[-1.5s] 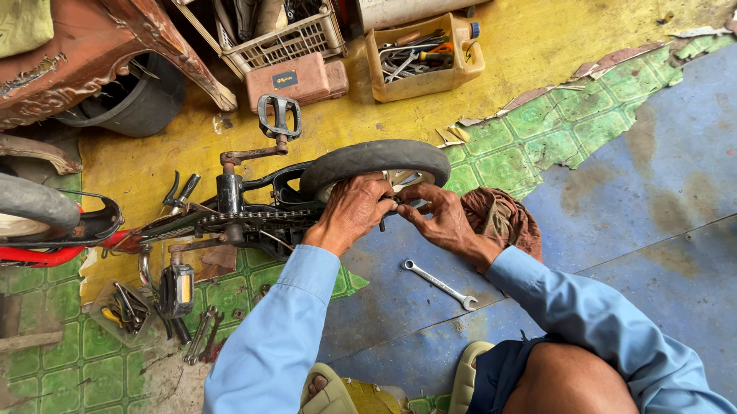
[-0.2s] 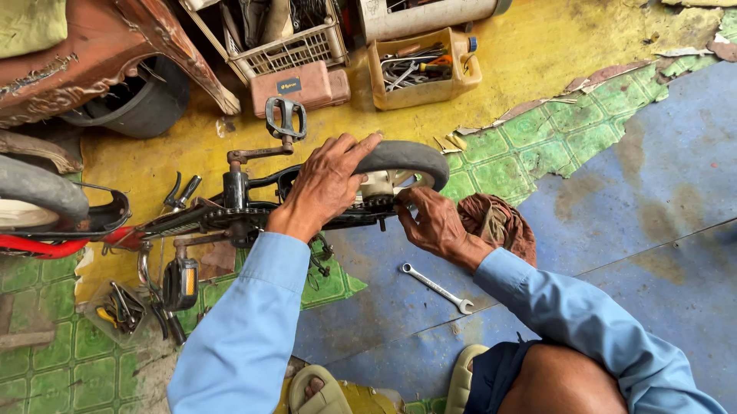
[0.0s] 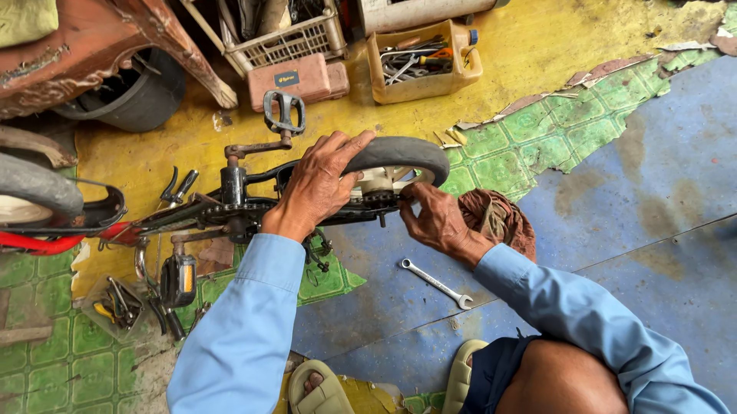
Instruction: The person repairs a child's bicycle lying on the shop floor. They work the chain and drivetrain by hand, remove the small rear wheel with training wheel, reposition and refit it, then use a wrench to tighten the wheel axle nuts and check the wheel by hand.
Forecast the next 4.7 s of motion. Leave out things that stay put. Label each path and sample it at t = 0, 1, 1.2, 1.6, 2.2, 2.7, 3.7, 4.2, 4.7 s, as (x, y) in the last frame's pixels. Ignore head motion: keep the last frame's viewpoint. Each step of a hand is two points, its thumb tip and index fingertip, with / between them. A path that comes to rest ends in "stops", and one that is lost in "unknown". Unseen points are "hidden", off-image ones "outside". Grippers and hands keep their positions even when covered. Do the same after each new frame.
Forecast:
small rear bicycle wheel: (389, 164) (384, 165) (384, 165) (384, 165) (384, 166) (385, 166) (386, 168) (384, 166) (374, 170)
bicycle chain: (368, 199) (362, 199) (361, 199) (361, 198) (363, 197) (364, 198) (372, 200) (364, 199) (331, 203)
left hand: (352, 179)/(371, 134) (350, 181)/(365, 134) (349, 181)/(365, 135) (350, 182)/(364, 136) (351, 182)/(365, 135) (354, 177)/(375, 132) (366, 192)/(358, 132) (354, 179)/(356, 138) (295, 179)/(298, 155)

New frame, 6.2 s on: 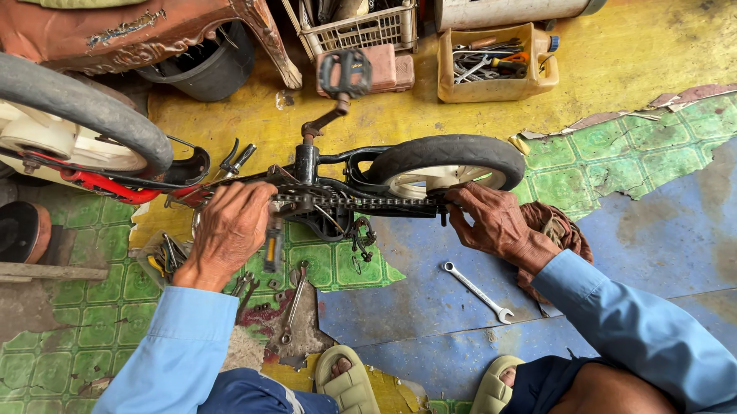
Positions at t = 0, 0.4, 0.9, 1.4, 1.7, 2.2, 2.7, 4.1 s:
bicycle chain: (363, 201) (366, 201) (381, 207) (384, 208) (384, 207) (381, 204) (366, 199) (299, 182)
left hand: (265, 202)/(269, 189) (282, 214)/(282, 203) (301, 219)/(303, 208) (302, 218)/(305, 206) (303, 218)/(306, 206) (295, 216)/(297, 203) (283, 206)/(279, 198) (271, 191)/(267, 179)
right hand: (453, 211)/(450, 199) (460, 206)/(457, 195) (474, 207)/(473, 198) (478, 201)/(474, 190) (476, 202)/(474, 191) (472, 199)/(471, 189) (459, 198)/(454, 188) (328, 187)/(326, 179)

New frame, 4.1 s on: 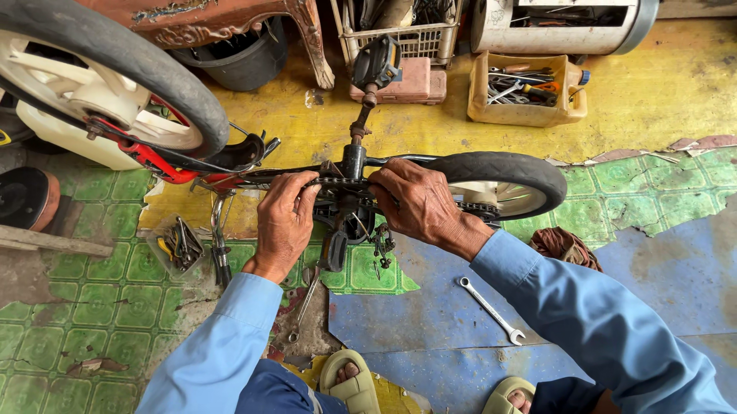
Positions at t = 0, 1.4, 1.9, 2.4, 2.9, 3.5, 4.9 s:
small rear bicycle wheel: (495, 186) (495, 186) (495, 186) (495, 186) (470, 182) (478, 186) (478, 186)
bicycle chain: (343, 182) (331, 191) (331, 189) (375, 189) (405, 196) stops
reddish-brown rag: (564, 247) (564, 247) (564, 247) (564, 247) (564, 247) (561, 276) (596, 258)
left hand: (316, 188)/(314, 175) (315, 197)/(312, 198) (312, 194)/(312, 186) (317, 201)/(317, 194) (339, 216)/(340, 223) (417, 284)/(418, 262) (440, 224)/(449, 222)
right hand: (376, 190)/(374, 182) (356, 189)/(347, 180) (352, 189)/(341, 182) (391, 178)/(389, 159) (490, 180)/(495, 143) (552, 254)/(560, 239) (498, 228)/(502, 218)

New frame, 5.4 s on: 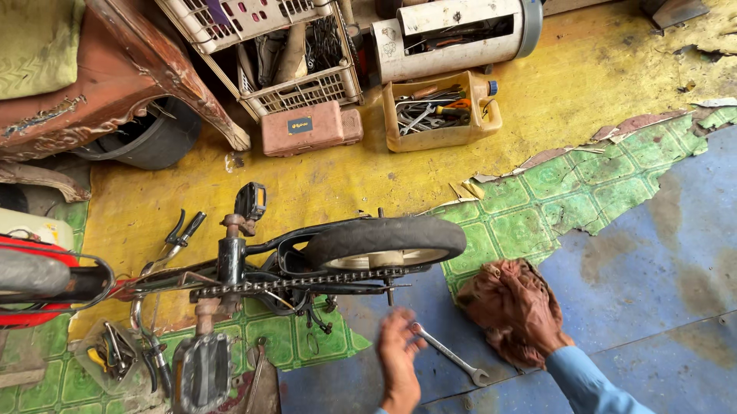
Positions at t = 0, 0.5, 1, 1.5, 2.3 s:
small rear bicycle wheel: (385, 245) (385, 245) (385, 245) (385, 245) (365, 245)
reddish-brown rag: (507, 305) (474, 310) (480, 304) (472, 327) (472, 327)
left hand: (393, 312)/(403, 305) (432, 302)/(443, 293) (453, 315)/(448, 312) (300, 309)/(294, 295) (314, 282)/(306, 277)
right hand: (497, 290)/(495, 266) (459, 329)/(446, 302) (475, 296)/(477, 274) (400, 255)/(405, 197) (372, 244)/(388, 214)

